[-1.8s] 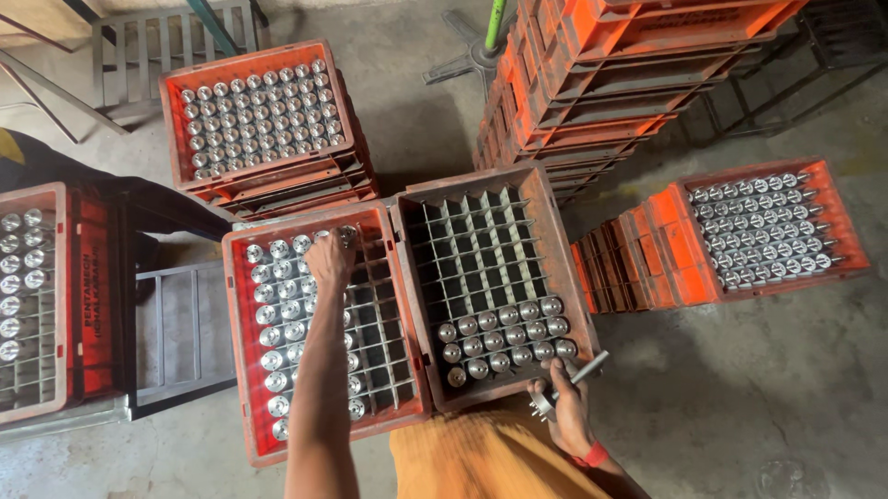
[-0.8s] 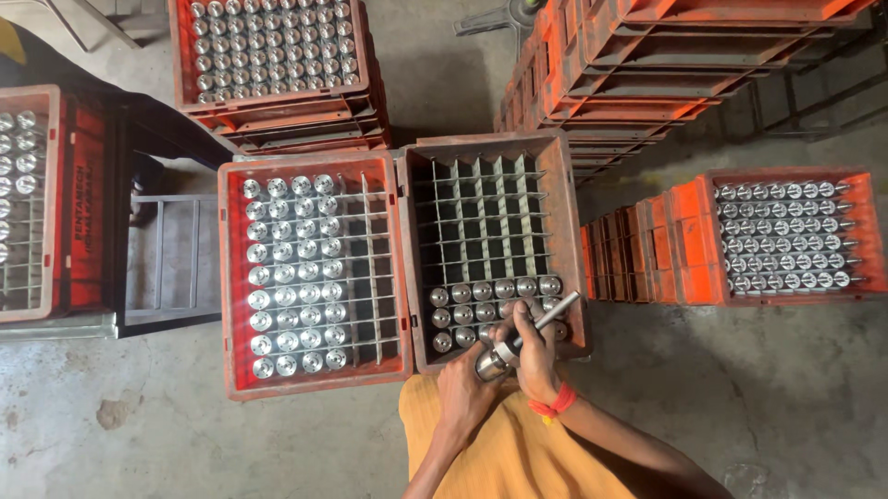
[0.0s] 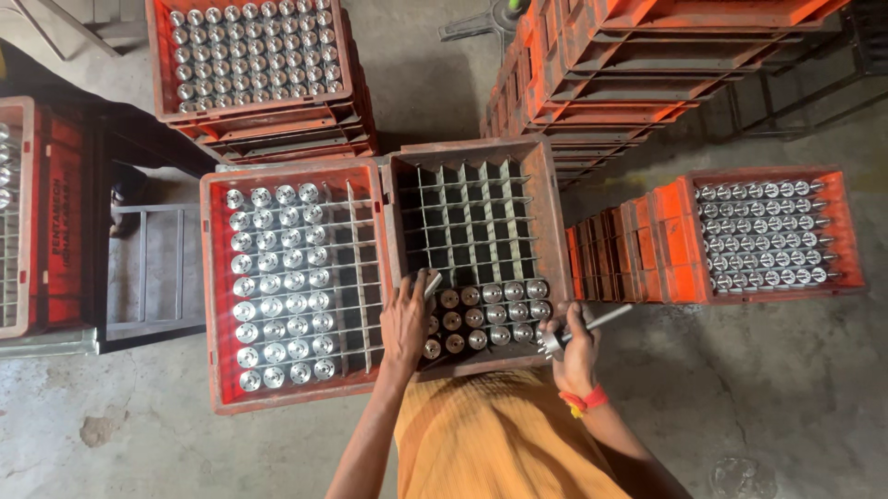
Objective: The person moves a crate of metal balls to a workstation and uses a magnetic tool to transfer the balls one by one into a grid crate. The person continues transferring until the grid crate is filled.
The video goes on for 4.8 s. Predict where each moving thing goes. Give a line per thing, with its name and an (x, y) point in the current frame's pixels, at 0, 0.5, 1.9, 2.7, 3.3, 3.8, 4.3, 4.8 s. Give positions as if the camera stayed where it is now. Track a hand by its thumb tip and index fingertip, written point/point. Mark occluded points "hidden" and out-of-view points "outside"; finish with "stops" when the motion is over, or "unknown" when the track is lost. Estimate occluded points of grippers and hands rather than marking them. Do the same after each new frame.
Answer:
pronged metal tool with rod handle: (573, 333) (550, 364) (532, 349) (581, 322) (525, 351) (523, 360) (531, 344) (587, 326)
shiny steel cylinder: (322, 347) (322, 347) (493, 377) (416, 266) (411, 260) stops
shiny steel cylinder: (323, 370) (323, 370) (323, 370) (323, 370) (331, 367) (285, 371) (494, 382) (472, 342)
left hand: (422, 307)/(421, 276) (410, 357)/(398, 337) (518, 392)/(501, 373) (412, 298)/(418, 279) (336, 365)/(327, 367) (311, 380)/(294, 341) (513, 393)/(501, 373) (487, 353)/(461, 323)
right hand: (575, 306)/(564, 308) (547, 337)/(539, 336) (515, 324)/(503, 334) (581, 295)/(571, 298) (519, 325)/(511, 328) (515, 333)/(505, 339) (520, 315)/(510, 325) (590, 294)/(575, 298)

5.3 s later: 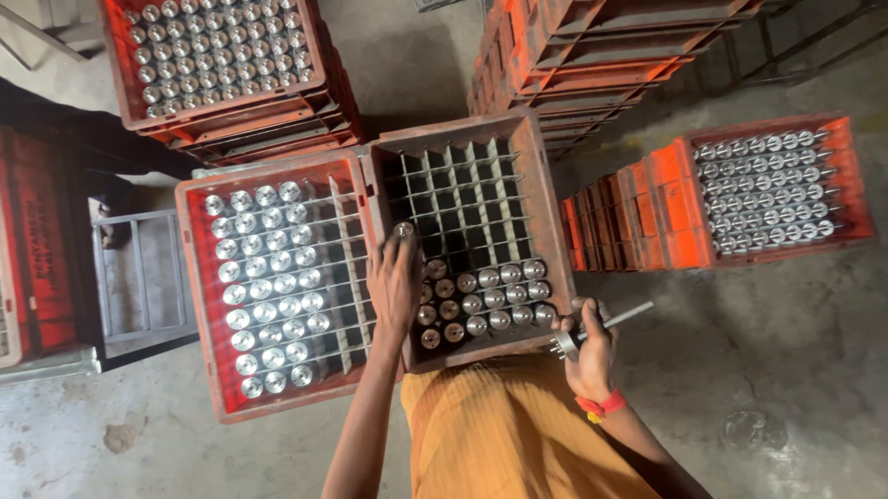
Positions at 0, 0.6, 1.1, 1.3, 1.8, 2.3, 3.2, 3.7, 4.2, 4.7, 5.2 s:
pronged metal tool with rod handle: (588, 333) (546, 356) (521, 350) (522, 350) (548, 348) (610, 300) (564, 347) (528, 348) (522, 335) (595, 298) (563, 324)
shiny steel cylinder: (318, 323) (326, 331) (296, 341) (315, 356) (502, 379) (489, 331) (408, 227) stops
shiny steel cylinder: (312, 301) (312, 301) (312, 301) (312, 301) hidden hidden (318, 303) (293, 359) (488, 368) (469, 312) (403, 205)
left hand: (414, 258)/(408, 235) (354, 321)/(345, 325) (324, 353)/(295, 335) (357, 346)/(343, 338) (524, 388)/(509, 369) (509, 347)/(482, 317) (340, 310)/(312, 296) (317, 359)/(311, 339) (509, 380)/(494, 362) (483, 322)/(460, 295) (405, 253)/(408, 235)
right hand: (590, 302)/(578, 304) (546, 328)/(537, 328) (513, 320)/(503, 327) (512, 320)/(504, 327) (536, 318)/(523, 328) (613, 271)/(601, 274) (559, 317)/(550, 320) (519, 322)/(513, 324) (511, 306)/(502, 315) (594, 272)/(581, 275) (561, 298)/(550, 299)

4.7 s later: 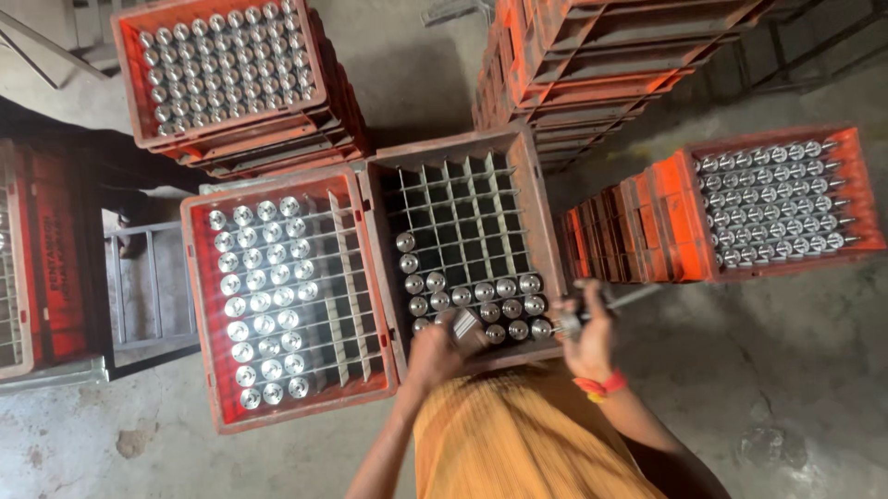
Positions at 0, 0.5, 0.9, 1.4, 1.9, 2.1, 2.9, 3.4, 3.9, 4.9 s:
pronged metal tool with rod handle: (594, 312) (562, 337) (544, 349) (515, 355) (518, 356) (529, 343) (576, 344) (541, 353) (504, 358) (607, 300)
shiny steel cylinder: (465, 326) (400, 219) stops
shiny steel cylinder: (307, 291) (307, 291) (309, 289) (346, 345) (473, 387) (486, 383) (393, 197) stops
shiny steel cylinder: (302, 270) (302, 270) (302, 270) (302, 270) (302, 270) (302, 270) (302, 270) (309, 266) (415, 366) (417, 242)
left hand: (482, 335)/(459, 307) (406, 265)/(409, 247) (330, 288)/(305, 275) (400, 333)/(389, 338) (509, 397)/(492, 376) (522, 394)/(510, 369) (407, 265)/(406, 249) (333, 271)/(309, 256) (453, 363)/(436, 345) (426, 256)/(414, 226)
right hand: (593, 286)/(580, 288) (560, 311)/(550, 313) (538, 319)/(533, 323) (503, 328)/(494, 335) (499, 332)/(490, 341) (512, 324)/(504, 332) (576, 313)/(565, 316) (535, 327)/(529, 329) (493, 325)/(483, 333) (612, 271)/(599, 273)

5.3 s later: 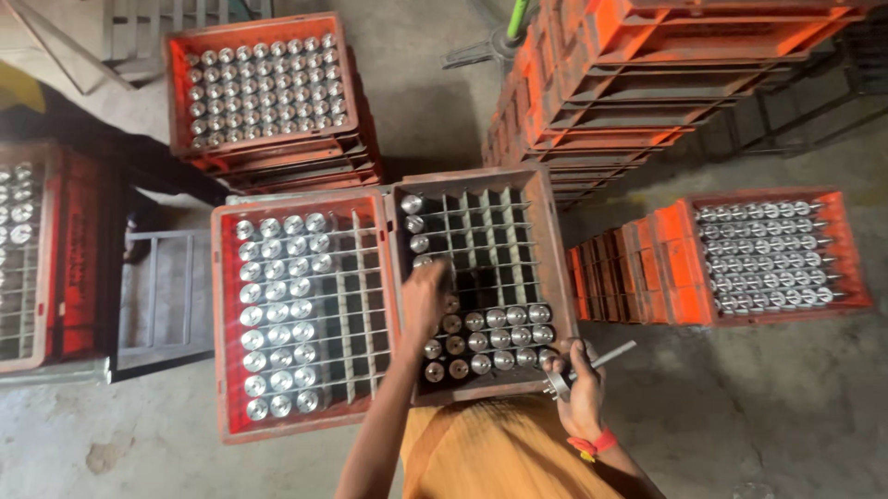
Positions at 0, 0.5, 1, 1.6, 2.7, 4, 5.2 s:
pronged metal tool with rod handle: (579, 371) (553, 381) (541, 375) (516, 368) (584, 389) (524, 366) (594, 351)
shiny steel cylinder: (322, 263) (326, 262) (362, 340) (483, 401) (445, 282) stops
shiny steel cylinder: hidden hidden (249, 238) (249, 238) (253, 238) (489, 387) (122, 307)
left hand: (442, 289)/(445, 262) (344, 262)/(317, 252) (382, 336)/(377, 330) (510, 412)/(494, 402) (287, 256)/(246, 254) (499, 396)/(490, 372) (140, 276)/(138, 294)
right hand: (578, 345)/(567, 346) (549, 353)/(541, 357) (535, 348)/(526, 350) (496, 345)/(489, 355) (585, 361)/(575, 361) (508, 338)/(501, 348) (604, 319)/(588, 323)

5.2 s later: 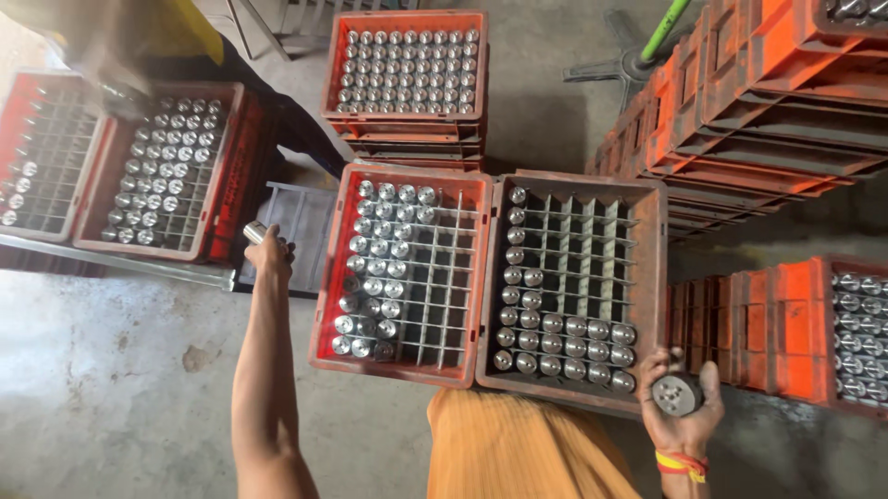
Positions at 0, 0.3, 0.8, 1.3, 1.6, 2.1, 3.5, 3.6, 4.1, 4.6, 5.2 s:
pronged metal tool with rod handle: (676, 395) (621, 384) (624, 394) (622, 387) (620, 408) (590, 375) (635, 392) (626, 391) (584, 384) (573, 376) (633, 401)
shiny steel cylinder: (258, 234) (255, 224) (222, 206) hidden hidden hidden hidden hidden hidden hidden hidden
shiny steel cylinder: (425, 215) (425, 215) (425, 215) (425, 215) (425, 219) (501, 349) (555, 307) stops
shiny steel cylinder: (386, 328) (386, 328) (386, 328) (386, 328) (386, 328) (386, 328) (386, 328) (388, 333) (362, 337) (528, 393) (566, 400)
left hand: (276, 213)/(271, 227) (277, 205)/(268, 220) (270, 209)/(220, 218) (432, 252)/(410, 221) (444, 225)/(423, 214) (522, 356)/(511, 344) (452, 349)/(449, 329) (416, 336)/(399, 316) (380, 338)/(357, 327) (539, 410)/(525, 392) (575, 422)/(564, 390)
right hand: (695, 365)/(675, 364) (618, 361)/(599, 369) (617, 372)/(598, 381) (598, 393)/(595, 363) (618, 414)/(608, 388) (561, 401)/(570, 360) (611, 401)/(614, 382) (605, 401)/(609, 383) (564, 398)/(569, 377) (552, 405)/(555, 372) (612, 430)/(620, 391)

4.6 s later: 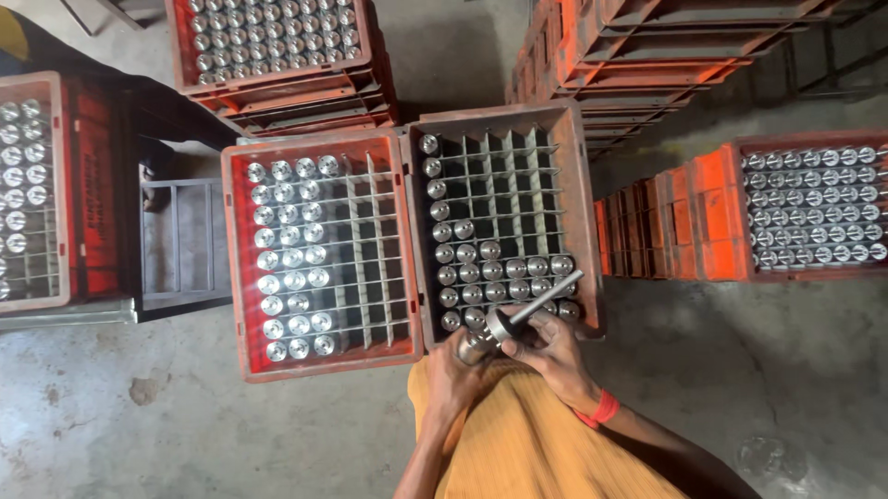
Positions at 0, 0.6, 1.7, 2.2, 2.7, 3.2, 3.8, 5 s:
pronged metal tool with rod handle: (520, 313) (579, 324) (540, 325) (537, 324) (546, 333) (564, 348) (658, 304) (548, 328)
shiny steel cylinder: (476, 347) (514, 343) (513, 247) stops
shiny steel cylinder: (318, 277) (318, 277) (326, 319) (322, 341) (494, 358) (521, 365) (538, 256) (548, 237)
left hand: (495, 353)/(478, 340) (531, 356)/(516, 327) (340, 330)/(320, 312) (361, 355)/(342, 325) (532, 372)/(506, 358) (537, 393)/(535, 360) (516, 281)/(533, 250) (298, 364)/(294, 333)
right hand: (505, 348)/(502, 314) (564, 355)/(566, 317) (526, 348)/(528, 328) (520, 345)/(524, 326) (528, 365)/(532, 335) (537, 393)/(542, 355) (616, 318)/(635, 298) (528, 353)/(531, 339)

